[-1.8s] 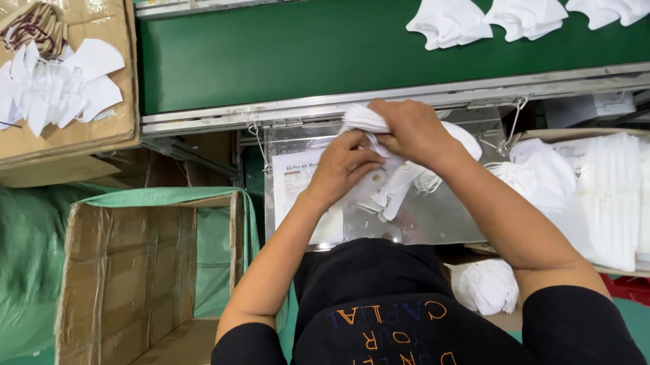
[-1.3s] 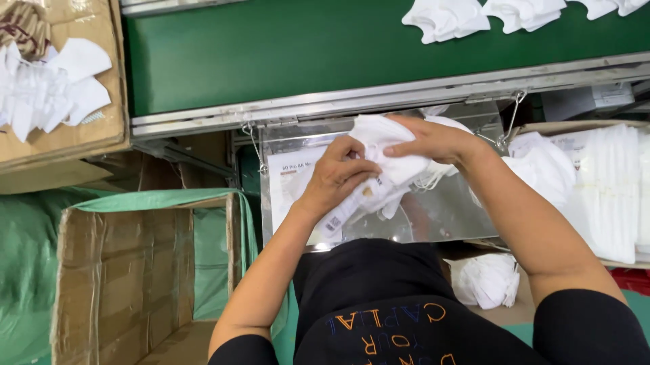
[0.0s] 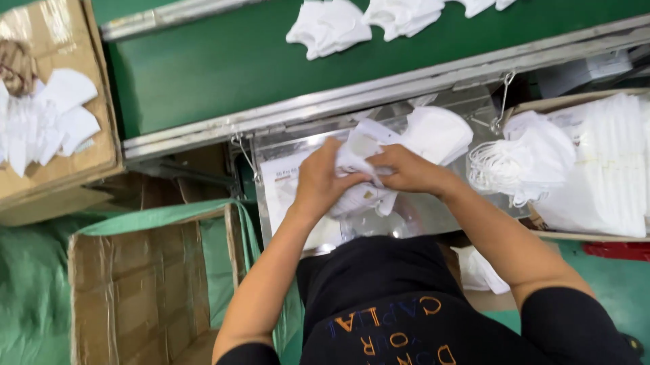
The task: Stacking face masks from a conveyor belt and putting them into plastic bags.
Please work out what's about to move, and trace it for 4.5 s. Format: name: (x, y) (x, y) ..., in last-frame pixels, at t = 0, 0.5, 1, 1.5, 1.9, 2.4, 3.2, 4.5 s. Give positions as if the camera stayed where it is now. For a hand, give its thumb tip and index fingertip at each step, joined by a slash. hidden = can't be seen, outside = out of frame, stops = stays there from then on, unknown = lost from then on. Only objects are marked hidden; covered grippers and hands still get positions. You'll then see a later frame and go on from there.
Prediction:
printed plastic mask bag: (355, 188) (352, 190) (350, 185) (361, 165) (374, 132) (376, 137) stops
stack of white face masks: (328, 26) (328, 26) (328, 26) (328, 26) (328, 26) (243, 46) (284, 37) outside
left hand: (369, 175)/(345, 146) (332, 170)/(329, 167) (333, 152)/(329, 150) (337, 135)/(339, 137) (359, 140)/(354, 130) (223, 60)/(197, 52) (268, 41)/(287, 65) (308, 58)/(285, 37)
right hand: (375, 179)/(362, 164) (359, 170)/(353, 155) (379, 191)/(380, 187) (391, 165)/(391, 163) (533, 53)/(555, 39) outside (303, 76)/(311, 26) (353, 20)/(356, 1)

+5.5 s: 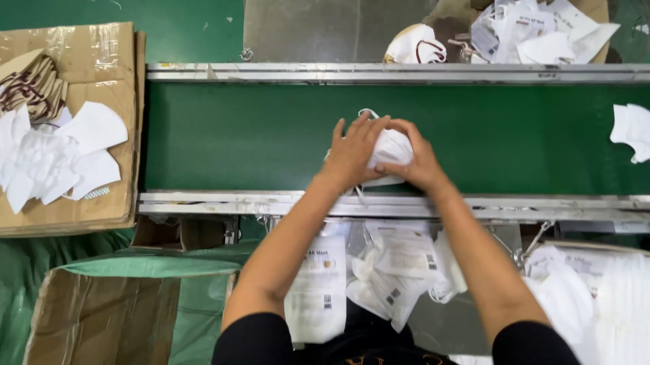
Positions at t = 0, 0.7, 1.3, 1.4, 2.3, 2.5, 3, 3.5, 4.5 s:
stack of white face masks: (386, 152) (404, 197) (433, 344) (424, 346) outside (419, 341) outside outside hidden
printed plastic mask bag: (317, 289) (321, 282) (374, 339) (370, 337) (336, 317) (336, 327) (338, 308) (361, 324) (381, 309)
left hand: (384, 174)/(385, 122) (313, 248)/(310, 244) (352, 294)/(351, 292) (351, 287)/(349, 286) (360, 277)/(354, 254) (367, 287)/(373, 278) (370, 282)/(371, 276) (364, 297)/(357, 263) (363, 278)/(359, 271)
right hand: (377, 174)/(388, 129) (412, 187)/(416, 165) (377, 269)/(378, 229) (373, 270)/(371, 230) outside/(415, 360) (410, 261)/(394, 224) (384, 273)/(373, 225) (386, 297)/(378, 276) (397, 276)/(387, 264)

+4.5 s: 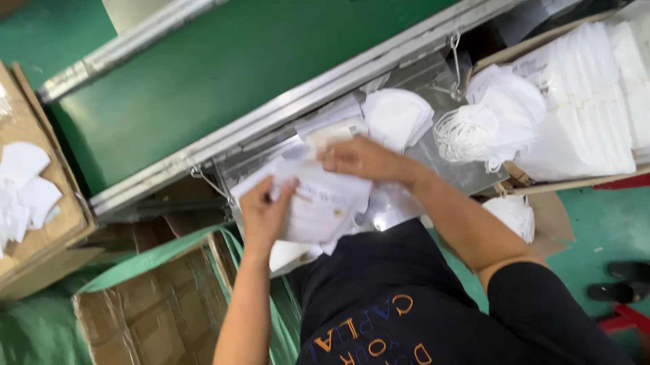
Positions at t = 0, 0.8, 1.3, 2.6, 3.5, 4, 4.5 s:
printed plastic mask bag: (320, 203) (345, 185) (332, 197) (333, 154) stops
stack of white face masks: outside outside outside outside (283, 6) (310, 26) outside
left hand: (300, 187)/(298, 184) (331, 155)/(324, 153) (329, 174)/(321, 172) (267, 46)/(269, 57) (299, 49)/(265, 33) (315, 46)/(309, 55) (334, 77)/(297, 12)
right hand: (324, 170)/(317, 166) (374, 161)/(370, 127) (334, 184)/(335, 171) outside (335, 78)/(328, 36) (406, 2)/(410, 4) (315, 80)/outside

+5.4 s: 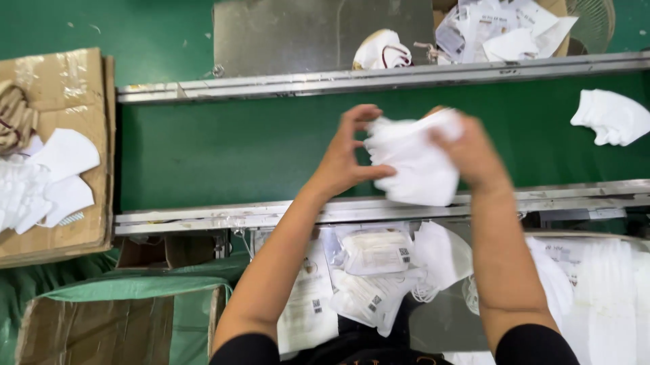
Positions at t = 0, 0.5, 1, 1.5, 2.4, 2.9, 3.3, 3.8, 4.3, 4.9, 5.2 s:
stack of white face masks: (416, 157) (393, 162) (366, 174) (360, 159) (377, 168) (336, 232) (319, 230) (359, 243) (313, 237) (332, 266) (345, 266)
printed plastic mask bag: (308, 296) (308, 296) (308, 296) (308, 296) (299, 283) (319, 280) (317, 297) (298, 290) (285, 293) (309, 309) (332, 298)
left hand: (390, 170)/(369, 116) (311, 166)/(300, 151) (352, 189)/(346, 149) (359, 188)/(347, 132) (293, 252)/(286, 244) (311, 269)/(316, 260) (310, 284)/(304, 274) (322, 286)/(323, 279) (318, 284)/(322, 280) (334, 284)/(307, 256) (354, 295)/(328, 262)
right hand: (407, 140)/(411, 128) (395, 136)/(397, 123) (367, 165)/(377, 139) (358, 176)/(369, 131) (394, 166)/(388, 150) (332, 258)/(330, 210) (324, 251)/(319, 217) (367, 245)/(351, 212) (333, 256)/(320, 218) (359, 283)/(350, 266) (369, 273)/(362, 262)

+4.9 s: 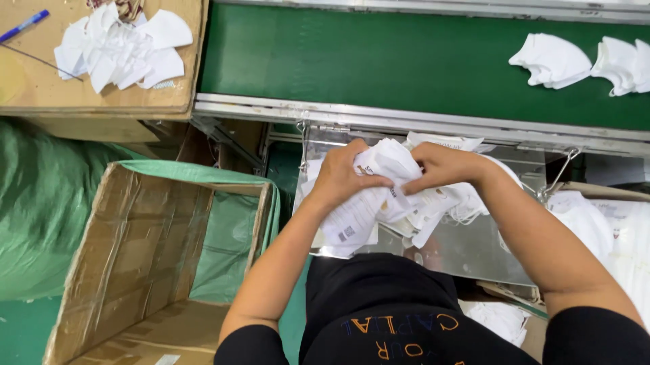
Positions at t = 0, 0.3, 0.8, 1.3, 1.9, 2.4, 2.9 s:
printed plastic mask bag: (357, 208) (377, 206) (386, 205) (390, 209) (384, 210) (427, 175) (383, 167)
left hand: (387, 182)/(364, 157) (404, 194)/(384, 163) (394, 176)/(388, 171) (381, 172)/(376, 171) (391, 173)/(385, 172) (425, 133)/(416, 132) (365, 142)/(368, 151)
right hand: (407, 188)/(399, 177) (414, 190)/(407, 182) (406, 193)/(400, 191) (385, 192)/(391, 180) (407, 221)/(402, 216) (435, 220)/(416, 217) (417, 168)/(403, 163)

